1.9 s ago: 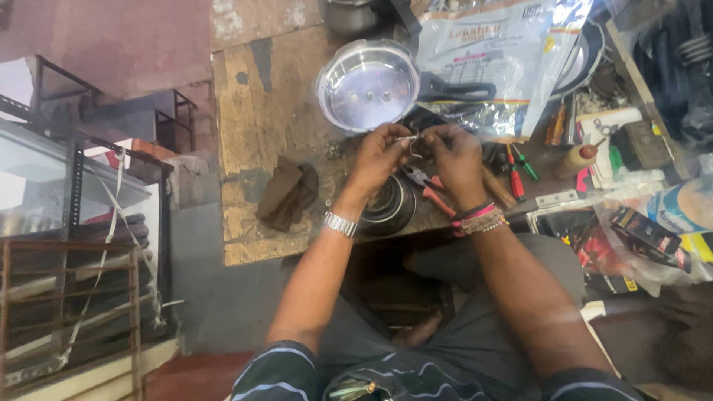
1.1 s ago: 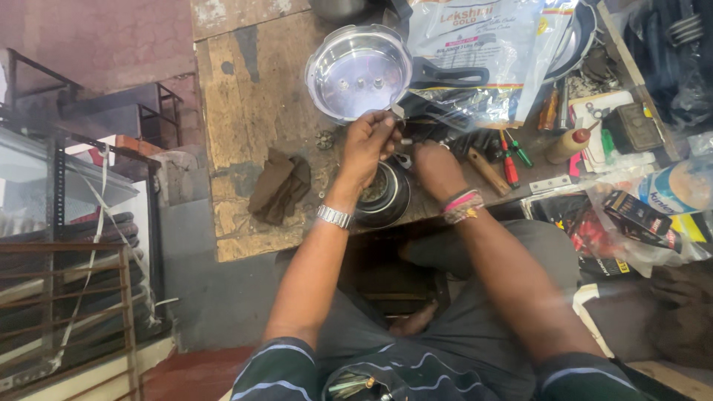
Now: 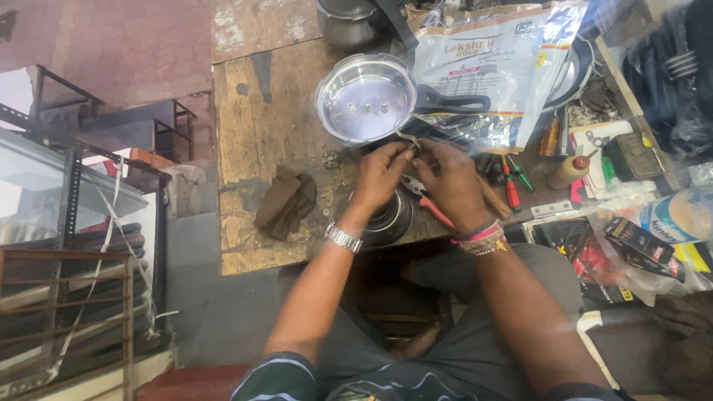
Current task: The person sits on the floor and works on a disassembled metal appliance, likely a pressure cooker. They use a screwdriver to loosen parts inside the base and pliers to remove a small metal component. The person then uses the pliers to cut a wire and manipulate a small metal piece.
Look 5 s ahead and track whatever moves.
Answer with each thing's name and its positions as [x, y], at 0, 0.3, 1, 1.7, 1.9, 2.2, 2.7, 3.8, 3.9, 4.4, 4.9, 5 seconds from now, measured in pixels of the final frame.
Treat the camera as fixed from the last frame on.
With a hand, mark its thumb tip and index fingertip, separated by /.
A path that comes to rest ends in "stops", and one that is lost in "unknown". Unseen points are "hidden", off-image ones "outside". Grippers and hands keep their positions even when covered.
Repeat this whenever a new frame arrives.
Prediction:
red-handled pliers: [427, 202] [427, 202] [427, 202] [427, 202] [427, 202] [427, 202] [427, 202] [430, 200] [431, 203] [466, 152] [428, 184] [427, 183]
bent metal mixer blade: [409, 141] [410, 144] hidden hidden hidden hidden hidden [436, 184] stops
small metal shaft: [408, 150] [408, 152] [406, 143] [413, 154] [414, 155] [415, 155] [415, 158] [402, 147] [401, 145] [401, 140] [394, 130] [393, 130]
left hand: [408, 155]/[410, 149] [408, 155]/[410, 149] [405, 150]/[408, 146] [412, 160]/[416, 149] [412, 160]/[415, 151] [411, 162]/[414, 152] [414, 163]/[417, 154] [401, 153]/[408, 151] [401, 152]/[407, 151] [401, 145]/[405, 140] [391, 139]/[389, 131] [391, 140]/[390, 131]
right hand: [418, 161]/[423, 140] [426, 165]/[427, 159] [444, 183]/[451, 178] [424, 159]/[425, 142] [420, 160]/[420, 145] [422, 159]/[421, 146] [423, 156]/[421, 150] [437, 209]/[450, 203] [443, 208]/[447, 215] [457, 184]/[457, 186] [438, 205]/[422, 200] [437, 206]/[421, 202]

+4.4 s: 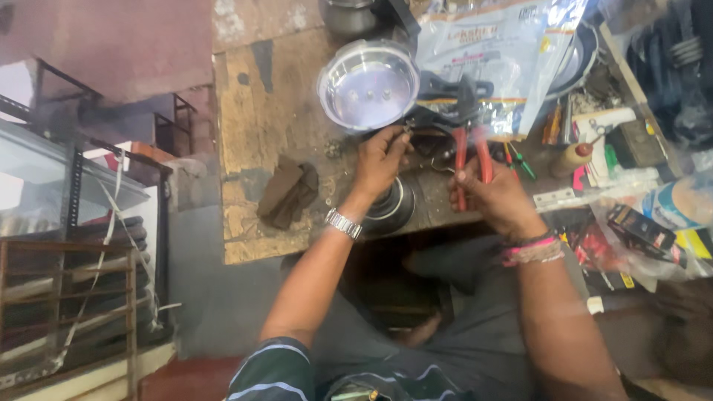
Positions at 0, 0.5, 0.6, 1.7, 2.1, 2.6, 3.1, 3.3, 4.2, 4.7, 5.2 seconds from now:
red-handled pliers: [470, 139] [431, 171] [431, 170] [446, 171] [443, 167] [450, 112] [462, 114] [496, 106] [468, 113] [444, 161] [461, 142]
small metal shaft: [405, 130] [398, 120] [397, 121] [405, 128] [405, 121] [430, 152] [431, 152] [432, 152] [437, 156] [397, 120] [403, 121]
left hand: [405, 135]/[409, 130] [395, 130]/[394, 122] [395, 130]/[395, 122] [405, 135]/[403, 123] [405, 131]/[403, 121] [427, 157]/[428, 146] [429, 158]/[426, 145] [432, 167]/[432, 151] [435, 163]/[437, 148] [394, 130]/[398, 122] [401, 132]/[405, 126]
right hand: [461, 173]/[461, 176] [442, 194]/[427, 190] [441, 195]/[426, 192] [458, 194]/[451, 197] [451, 193]/[440, 184] [433, 154]/[435, 143] [441, 150]/[441, 148] [465, 139]/[467, 138] [447, 154]/[447, 147] [452, 185]/[434, 179] [454, 187]/[450, 157]

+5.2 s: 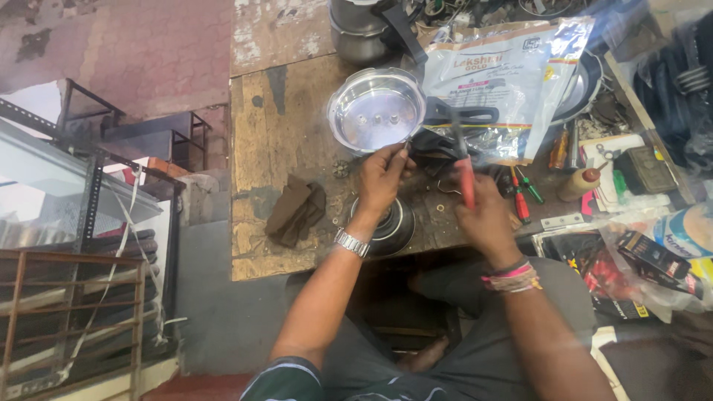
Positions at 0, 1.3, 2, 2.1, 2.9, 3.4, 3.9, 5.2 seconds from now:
red-handled pliers: [463, 165] [437, 171] [444, 169] stops
left hand: [404, 153]/[408, 147] [399, 153]/[409, 152] [399, 153]/[410, 149] [400, 153]/[409, 148] [403, 155]/[412, 152] [411, 158]/[413, 149] [403, 153]/[414, 157] [405, 156]/[412, 169]

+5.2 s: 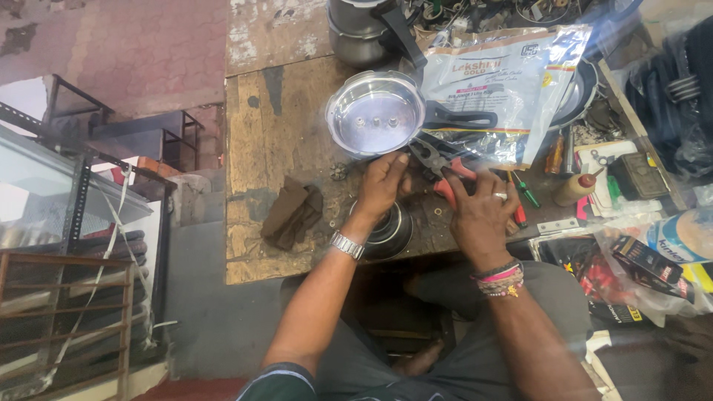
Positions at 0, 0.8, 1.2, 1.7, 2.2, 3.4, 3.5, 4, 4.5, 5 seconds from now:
red-handled pliers: [443, 172] [442, 173] [448, 225] [429, 219] stops
small metal shaft: [407, 150] [405, 152] [403, 148] [413, 158] [422, 168] [420, 170] [422, 170] [424, 172] [425, 173] [430, 168]
left hand: [405, 157]/[412, 170] [404, 158]/[414, 166] [400, 153]/[409, 156] [415, 165]/[416, 156] [421, 173]/[421, 162] [419, 175]/[420, 163] [420, 176]/[422, 164] [421, 177]/[421, 165] [424, 178]/[425, 169] [421, 173]/[422, 174]
right hand: [459, 201]/[448, 173] [454, 209]/[447, 173] [451, 230]/[455, 218] [428, 195]/[428, 184] [441, 171]/[441, 155] [449, 182]/[447, 173] [441, 180]/[439, 169] [439, 178]/[436, 170] [438, 178]/[437, 169] [456, 167]/[455, 168]

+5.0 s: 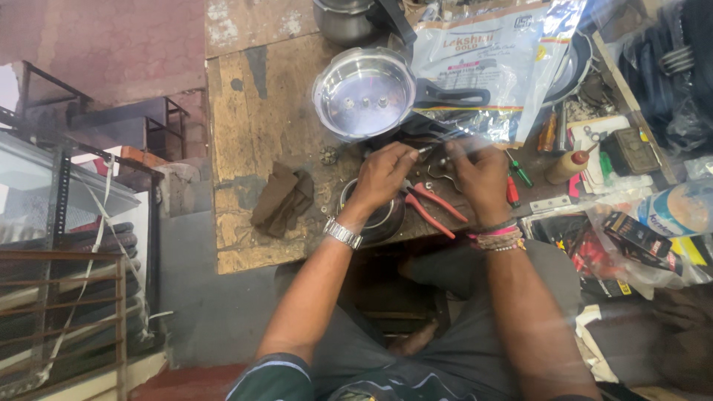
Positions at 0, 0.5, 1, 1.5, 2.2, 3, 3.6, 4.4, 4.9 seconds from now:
bent metal mixer blade: [440, 175] [441, 171] [442, 167] [432, 164] [425, 151] stops
right hand: [450, 148]/[449, 149] [445, 173]/[453, 177] [449, 162]/[451, 160] [440, 154]/[439, 152] [435, 165]/[431, 147] [432, 166]/[427, 150] stops

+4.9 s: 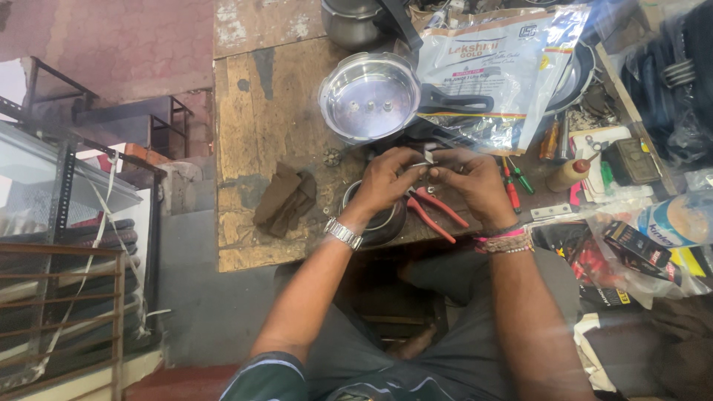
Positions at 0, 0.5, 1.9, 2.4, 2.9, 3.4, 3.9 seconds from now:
steel mixer jar with black base: [375, 215] [375, 215] [375, 215] [375, 215] [376, 209] [377, 208] [397, 209]
small metal shaft: [421, 165] [419, 164] [332, 162] hidden hidden hidden hidden
left hand: [423, 167]/[421, 162] [424, 166]/[422, 159] [331, 164]/[327, 161] [438, 185]/[439, 183] [383, 213]/[343, 167] [391, 217]/[338, 177] [374, 195]/[336, 165]
right hand: [436, 172]/[431, 156] [440, 166]/[435, 156] [443, 181]/[441, 171] [458, 177]/[458, 168] [453, 175]/[453, 168] [445, 180]/[448, 170] [453, 168]/[458, 162]

